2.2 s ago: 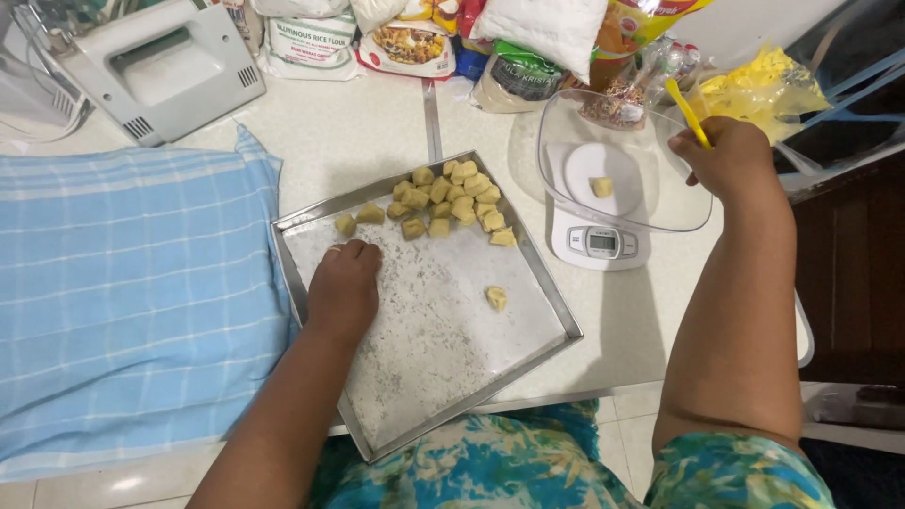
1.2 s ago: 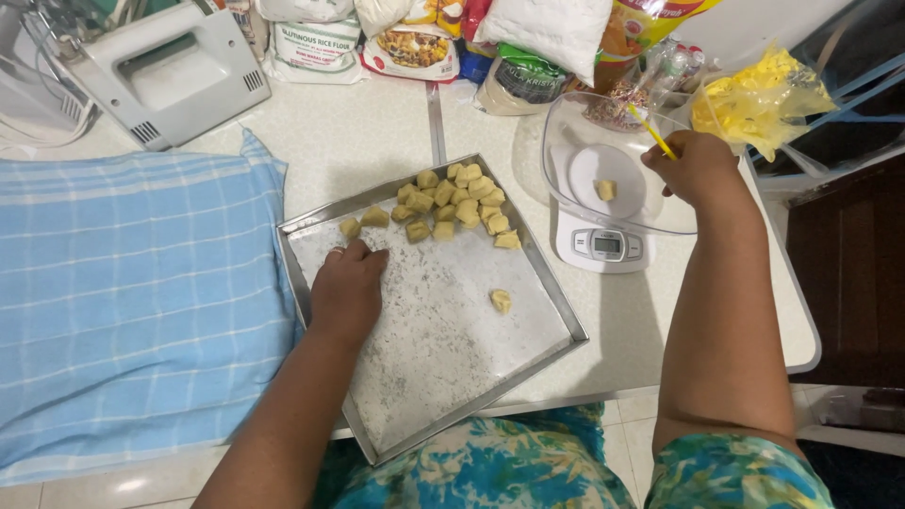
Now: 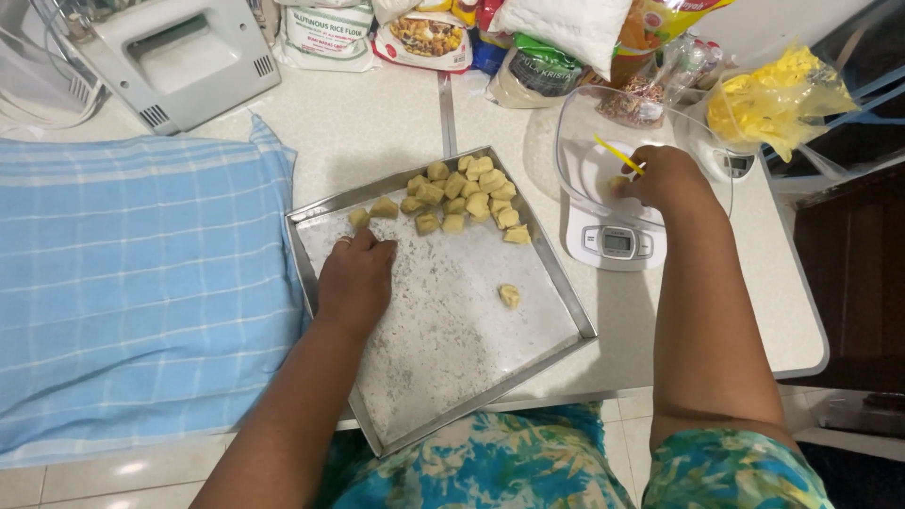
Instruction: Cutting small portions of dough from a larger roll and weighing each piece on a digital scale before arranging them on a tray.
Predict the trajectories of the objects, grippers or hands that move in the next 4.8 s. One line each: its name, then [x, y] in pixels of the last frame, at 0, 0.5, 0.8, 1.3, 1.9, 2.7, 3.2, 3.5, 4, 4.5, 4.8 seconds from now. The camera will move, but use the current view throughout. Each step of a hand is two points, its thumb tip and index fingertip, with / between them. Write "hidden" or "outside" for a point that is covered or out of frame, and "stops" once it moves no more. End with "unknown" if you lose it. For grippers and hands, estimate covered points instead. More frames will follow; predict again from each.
yellow plastic spatula: [621, 157] [632, 120] [454, 263] [468, 250] [447, 289] [469, 288] [434, 263] [519, 231] [498, 261] [438, 284] [613, 159]
small dough piece: [617, 184] [622, 151] [449, 282] [432, 291] [433, 294] [420, 292] [410, 280] [414, 274] [431, 279] [537, 214] [604, 173]
left hand: [388, 255]/[392, 251] [388, 256]/[389, 248] [380, 244]/[383, 233] [434, 303]/[431, 282] [435, 298]/[431, 286] [425, 297]/[414, 294] [418, 284]/[407, 271] [416, 274]/[417, 257] [436, 279]/[437, 269] [453, 299]/[437, 269] [440, 288]/[430, 261]
right hand: [619, 189]/[630, 169] [620, 162]/[629, 144] [458, 302]/[449, 278] [483, 285]/[481, 263] [469, 322]/[466, 306] [490, 320]/[491, 302] [447, 298]/[444, 284] [524, 280]/[522, 270] [512, 304]/[509, 297] [452, 309]/[435, 282] [598, 194]/[614, 162]

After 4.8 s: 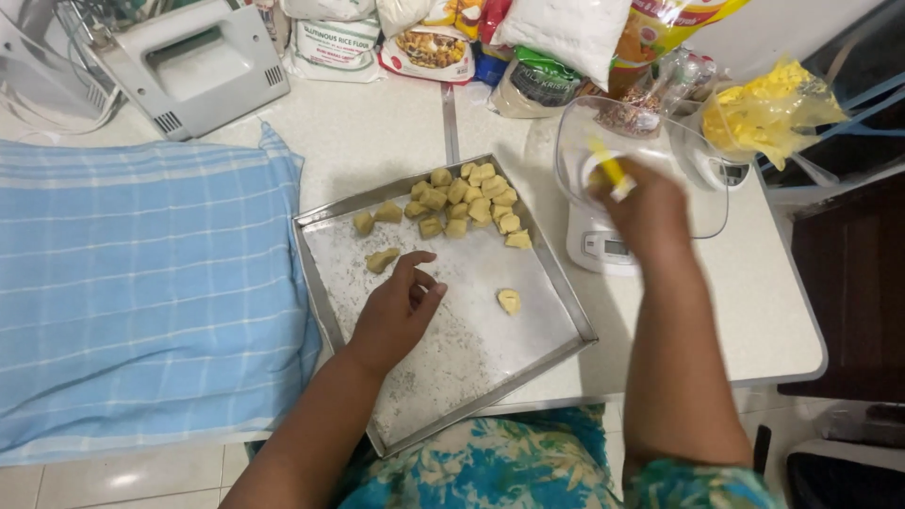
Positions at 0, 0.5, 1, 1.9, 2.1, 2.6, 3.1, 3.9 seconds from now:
yellow plastic spatula: [608, 164] [626, 153] [665, 136] [651, 144] [649, 145] [623, 159] [617, 164] [492, 235]
small dough piece: [600, 178] [625, 189] [622, 185] [622, 185] [622, 185] [615, 185] [615, 187] [482, 238]
right hand: [594, 198]/[609, 167] [628, 199]/[632, 184] [662, 163]/[668, 172] [656, 176]/[657, 176] [654, 178]/[655, 174] [626, 184]/[635, 169] [622, 189]/[631, 177] [508, 252]/[496, 236]

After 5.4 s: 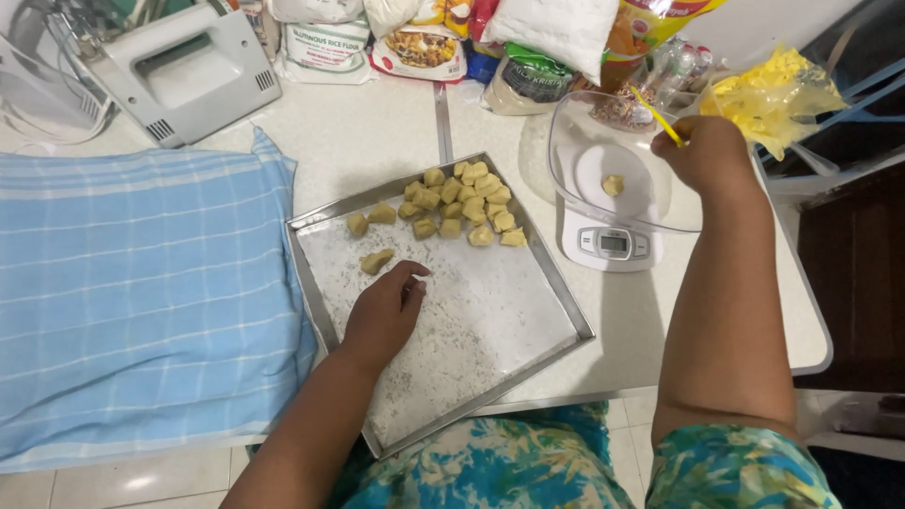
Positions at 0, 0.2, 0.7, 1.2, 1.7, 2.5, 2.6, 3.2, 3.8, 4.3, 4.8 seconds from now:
yellow plastic spatula: [659, 119] [665, 121] [650, 127] [643, 132] [610, 163] [488, 253] [488, 255] [520, 246] [484, 270] [530, 243] [568, 261]
small creased dough piece: [612, 185] [612, 185] [612, 185] [612, 185] [611, 187] [566, 223] [559, 228] [517, 262] [472, 296] [448, 292] [448, 292]
elongated dough roll remnant: [376, 260] [376, 260] [376, 260] [376, 260] [386, 258] [402, 255] [402, 253] [417, 251] hidden hidden hidden
left hand: [420, 287]/[427, 279] [420, 288]/[428, 280] [420, 289]/[428, 283] [403, 275]/[413, 267] [387, 282]/[397, 257] [394, 257]/[402, 233] [415, 264]/[406, 237] [423, 248]/[436, 259] [403, 250]/[422, 266] [408, 252]/[424, 260] [427, 254]/[438, 271]
right hand: [656, 140]/[669, 143] [663, 143]/[671, 152] [651, 150]/[662, 152] [644, 152]/[655, 154] [621, 190]/[619, 163] [502, 273]/[496, 261] [508, 281]/[498, 254] [517, 260]/[515, 243] [481, 288]/[478, 278] [533, 263]/[538, 240] [576, 278]/[586, 260]

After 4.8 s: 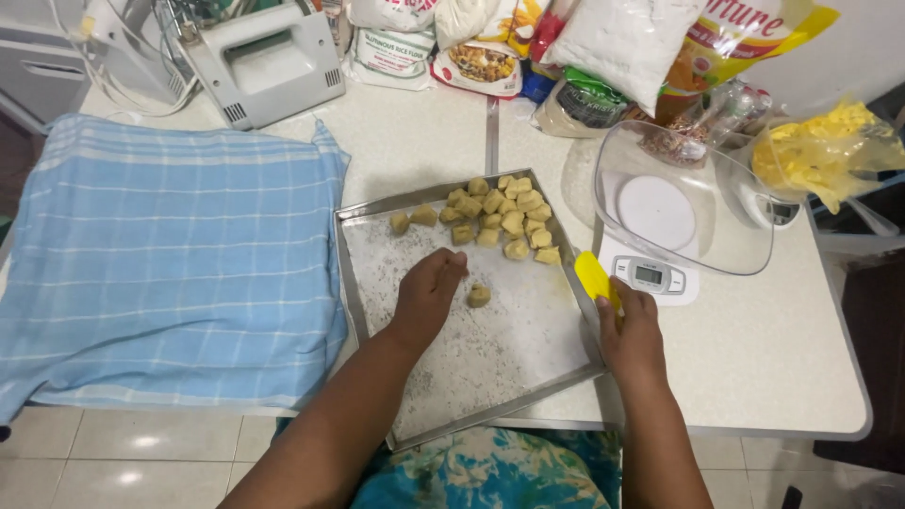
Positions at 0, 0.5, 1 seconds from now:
yellow plastic spatula: [597, 280] [570, 278] [547, 291]
left hand: [460, 253]/[467, 272] [460, 255]/[451, 295] [467, 258]/[455, 298]
right hand: [603, 298]/[615, 282] [583, 310]/[593, 275] [562, 324]/[563, 291]

